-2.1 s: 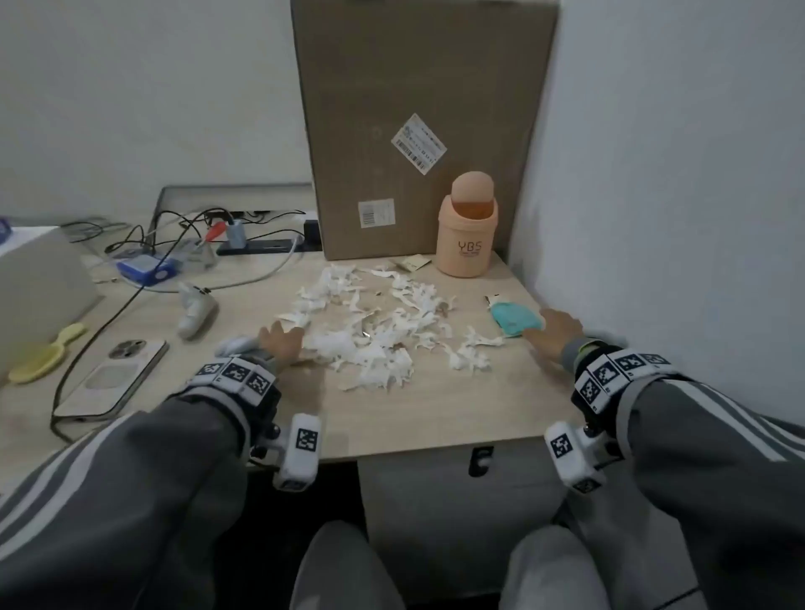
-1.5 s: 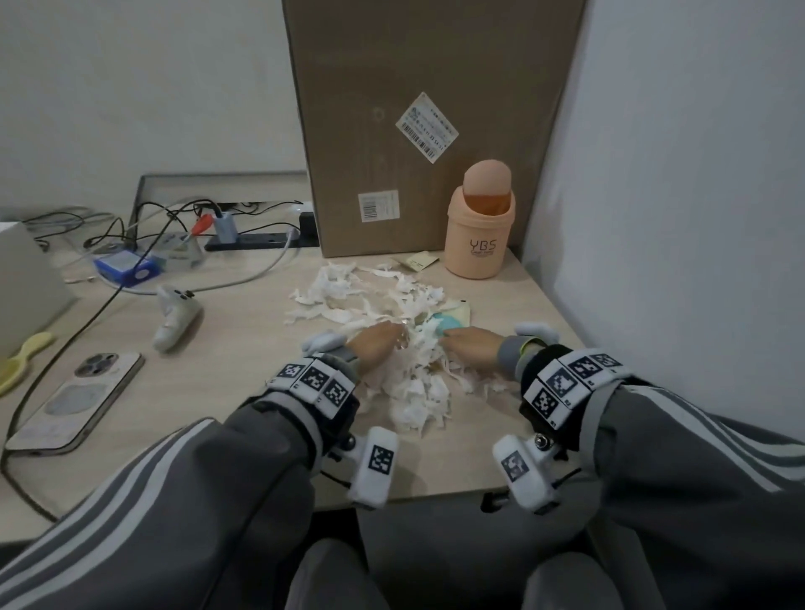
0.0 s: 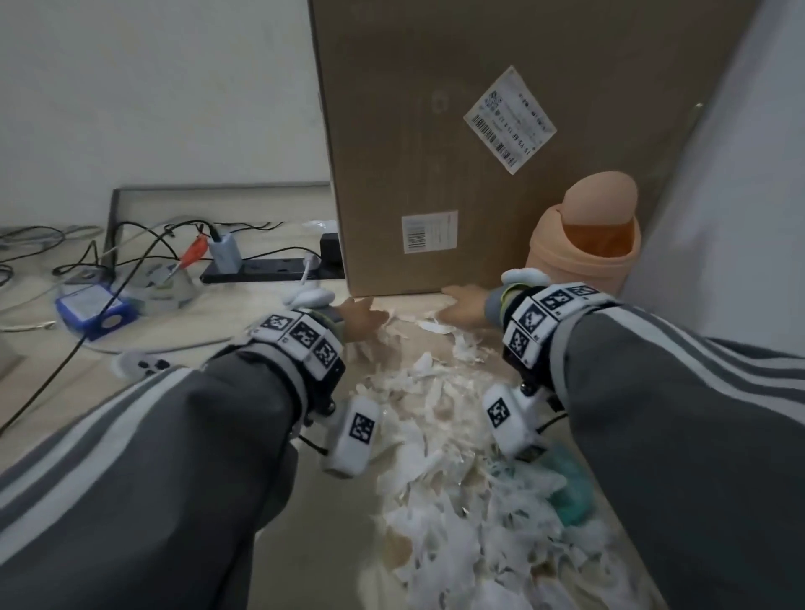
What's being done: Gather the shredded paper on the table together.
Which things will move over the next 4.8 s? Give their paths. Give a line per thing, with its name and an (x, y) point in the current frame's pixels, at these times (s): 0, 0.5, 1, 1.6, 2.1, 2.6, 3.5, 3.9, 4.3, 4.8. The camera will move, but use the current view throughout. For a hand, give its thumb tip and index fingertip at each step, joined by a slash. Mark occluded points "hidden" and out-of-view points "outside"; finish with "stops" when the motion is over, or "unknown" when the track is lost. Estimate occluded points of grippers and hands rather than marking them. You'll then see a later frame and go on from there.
pink swing-lid trash bin: (584, 255) (584, 255) (584, 255) (584, 255) (584, 255) (584, 255) (584, 255) (584, 255) (584, 255) (573, 243)
pile of shredded white paper: (459, 472) (473, 477) (479, 507) (458, 463) (486, 448) (456, 434) (467, 430) (465, 441) stops
teal wrapper: (566, 484) (566, 484) (566, 484) (566, 484) (572, 425) (584, 436) (524, 400) (535, 417) stops
left hand: (383, 313)/(364, 298) (444, 358)/(445, 348) (426, 330)/(437, 317) outside (463, 473)/(486, 479) (432, 514)/(425, 544) (457, 387)/(431, 366) (421, 338)/(436, 351) (422, 320)/(446, 322) (446, 317)/(442, 316)
right hand: (437, 315)/(447, 289) (457, 365)/(455, 359) (545, 316)/(524, 333) outside (604, 461)/(584, 468) (565, 487)/(564, 496) (535, 418)/(521, 390) (598, 304)/(589, 300) (601, 257)/(592, 267) (622, 261)/(621, 242)

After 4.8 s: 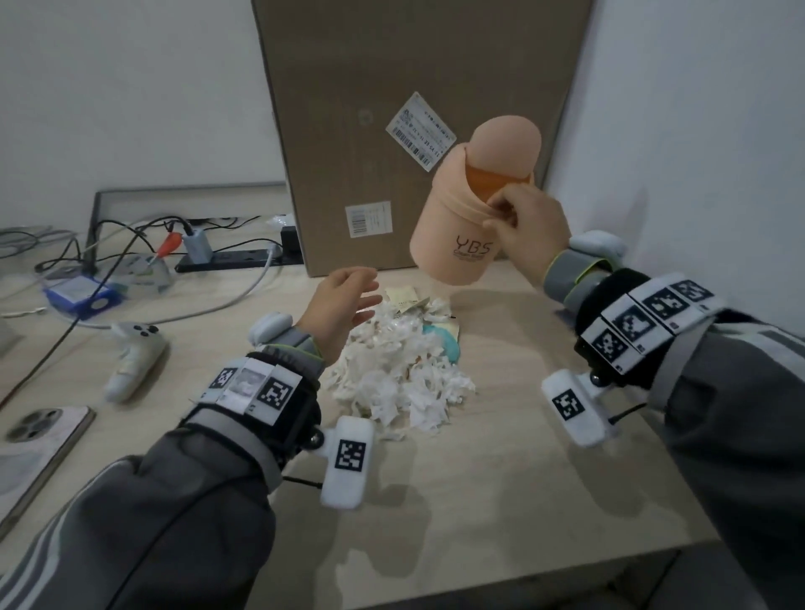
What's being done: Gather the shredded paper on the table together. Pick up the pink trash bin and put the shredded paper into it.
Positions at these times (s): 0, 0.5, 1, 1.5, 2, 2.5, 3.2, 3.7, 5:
pink swing-lid trash bin: (468, 216) (412, 295) (339, 266) (327, 269) (311, 268) (316, 273) (322, 278) (323, 276) (371, 279)
small pale yellow packet: (402, 298) (402, 298) (402, 298) (402, 298) (419, 293) (413, 312) (422, 302) (446, 298) hidden
left hand: (372, 268)/(373, 271) (431, 372)/(346, 243) (361, 318)/(284, 251) (348, 316)/(271, 257) (332, 309)/(269, 262) (337, 315)/(276, 269) (344, 321)/(286, 271) (348, 321)/(288, 271) (370, 343)/(313, 254)
right hand: (488, 222)/(488, 209) (444, 300)/(441, 283) (449, 283)/(444, 281) (421, 309)/(417, 301) (435, 274)/(431, 266) (394, 366)/(405, 342) (440, 299)/(429, 299) (441, 310)/(434, 291) (399, 268)/(379, 257)

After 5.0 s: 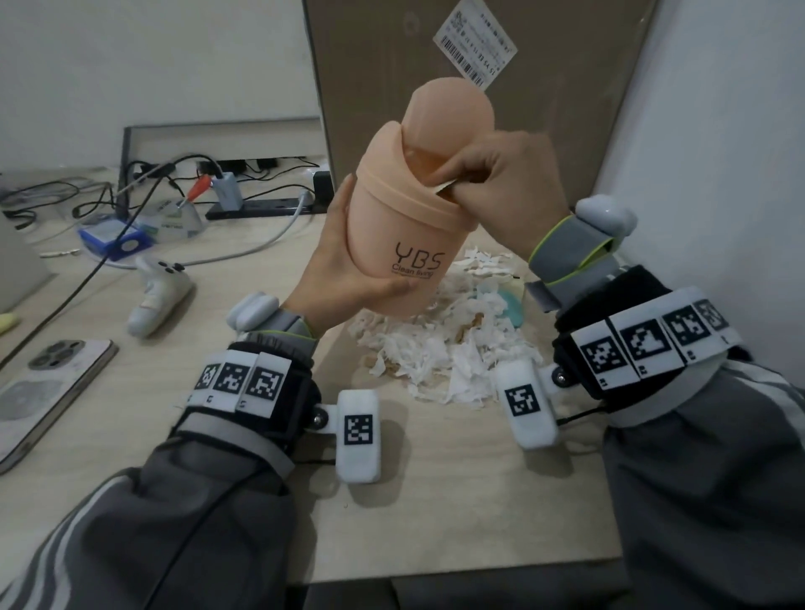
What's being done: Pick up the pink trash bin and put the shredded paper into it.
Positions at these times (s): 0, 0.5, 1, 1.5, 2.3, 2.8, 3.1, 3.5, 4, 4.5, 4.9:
pink swing-lid trash bin: (413, 214) (414, 216) (417, 218) (371, 205) (369, 212) (373, 212) (370, 212) (377, 208) (411, 212) (433, 227) (441, 233)
teal wrapper: (511, 307) (511, 307) (511, 307) (511, 307) (494, 282) (512, 204) (524, 192) (536, 149) (513, 145) (478, 166) (471, 194)
left hand: (411, 281)/(347, 178) (413, 282)/(351, 180) (422, 285)/(357, 180) (388, 259)/(318, 184) (389, 261)/(317, 189) (393, 261)/(321, 190) (389, 262)/(319, 193) (396, 261)/(322, 182) (421, 277)/(356, 183) (436, 293)/(384, 183) (437, 300)/(392, 189)
right hand: (449, 183)/(426, 169) (442, 193)/(435, 185) (438, 155)/(435, 222) (496, 225)/(494, 232) (506, 285)/(502, 261) (523, 216)/(528, 205) (529, 208)/(542, 205) (543, 170)/(555, 167) (517, 158)/(535, 156) (477, 197)/(508, 178) (490, 214)/(463, 207)

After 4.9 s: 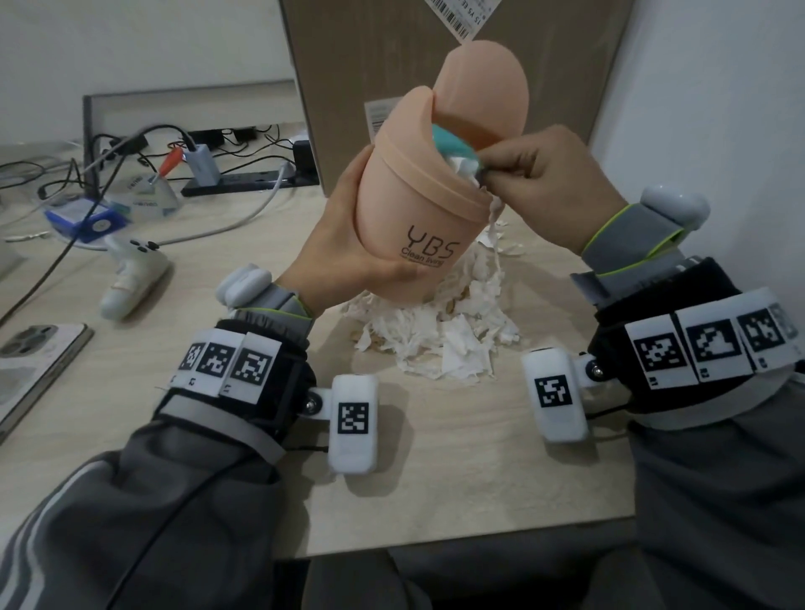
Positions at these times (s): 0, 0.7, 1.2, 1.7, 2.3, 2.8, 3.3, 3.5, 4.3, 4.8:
pink swing-lid trash bin: (425, 196) (425, 194) (416, 188) (407, 179) (408, 179) (428, 185) (420, 176) (420, 175) (396, 167) (362, 164)
left hand: (423, 267)/(371, 150) (425, 267)/(369, 152) (420, 258)/(357, 150) (415, 251)/(347, 147) (418, 248)/(344, 146) (424, 261)/(364, 142) (424, 252)/(354, 137) (422, 251)/(352, 136) (413, 239)/(330, 142) (386, 227)/(302, 145)
right hand: (476, 173)/(447, 166) (474, 164)/(458, 149) (533, 83)/(471, 143) (483, 127)/(450, 170) (439, 194)/(447, 152) (483, 121)/(442, 160) (561, 91)/(472, 159) (518, 106)/(455, 166) (523, 123)/(509, 146) (467, 320)/(445, 295)

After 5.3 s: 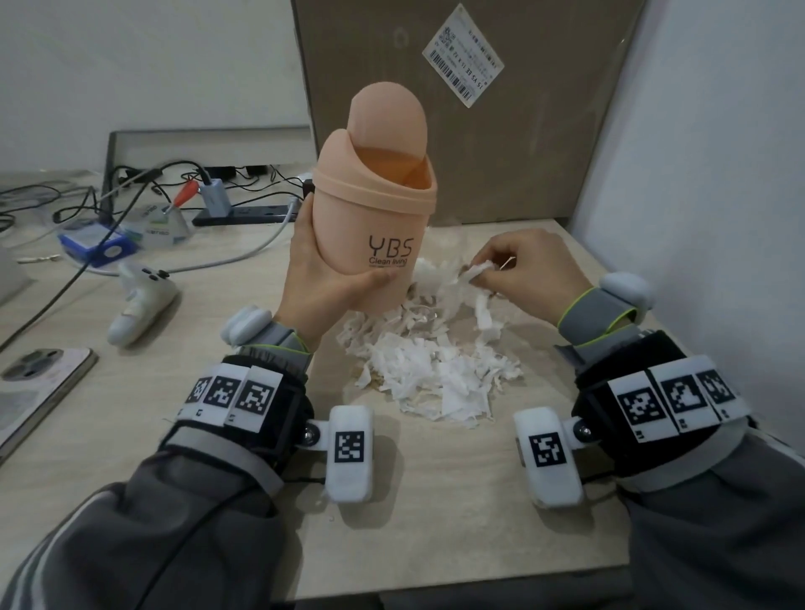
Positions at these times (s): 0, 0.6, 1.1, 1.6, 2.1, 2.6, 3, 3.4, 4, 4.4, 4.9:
pink swing-lid trash bin: (372, 214) (398, 230) (420, 238) (436, 245) (419, 231) (413, 230) (420, 239) (441, 242) (425, 232) (437, 236) (437, 238)
wisp of paper shreds with clear film: (463, 287) (498, 227) (457, 214) (471, 213) (485, 211) (472, 216) (482, 218) hidden hidden hidden hidden
left hand: (393, 271)/(316, 193) (411, 289)/(345, 196) (424, 303)/(366, 196) (434, 311)/(391, 196) (425, 294)/(363, 197) (423, 295)/(355, 198) (424, 304)/(366, 199) (435, 313)/(394, 195) (428, 298)/(369, 193) (436, 308)/(383, 195) (439, 307)/(382, 202)
right hand: (472, 274)/(472, 273) (524, 209)/(511, 200) (483, 207)/(460, 206) (473, 213)/(457, 238) (512, 188)/(500, 178) (470, 214)/(493, 209) (491, 203)/(492, 197) (483, 203)/(467, 253) (508, 187)/(478, 203) (503, 187)/(478, 205) (507, 183)/(477, 225)

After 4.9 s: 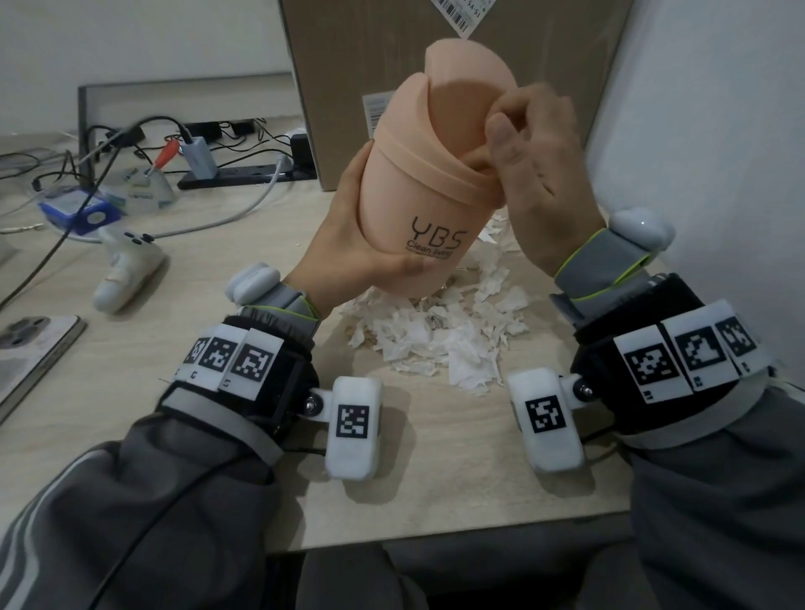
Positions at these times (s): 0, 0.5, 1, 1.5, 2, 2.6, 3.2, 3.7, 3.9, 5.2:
pink swing-lid trash bin: (430, 184) (416, 176) (400, 164) (432, 182) (414, 168) (329, 155) (304, 155) (272, 158) (268, 157) (349, 177)
left hand: (433, 258)/(370, 147) (425, 244)/(354, 140) (417, 235)/(334, 141) (429, 258)/(369, 142) (423, 244)/(351, 137) (363, 208)/(277, 146) (342, 206)/(257, 152) (313, 198)/(230, 152) (308, 200)/(222, 158) (363, 227)/(301, 161)
right hand: (504, 109)/(471, 160) (551, 88)/(503, 111) (463, 169)/(482, 153) (480, 130)/(444, 191) (524, 101)/(469, 116) (428, 299)/(427, 264) (440, 255)/(442, 256) (408, 248)/(417, 244) (398, 258)/(404, 254) (400, 11)/outside

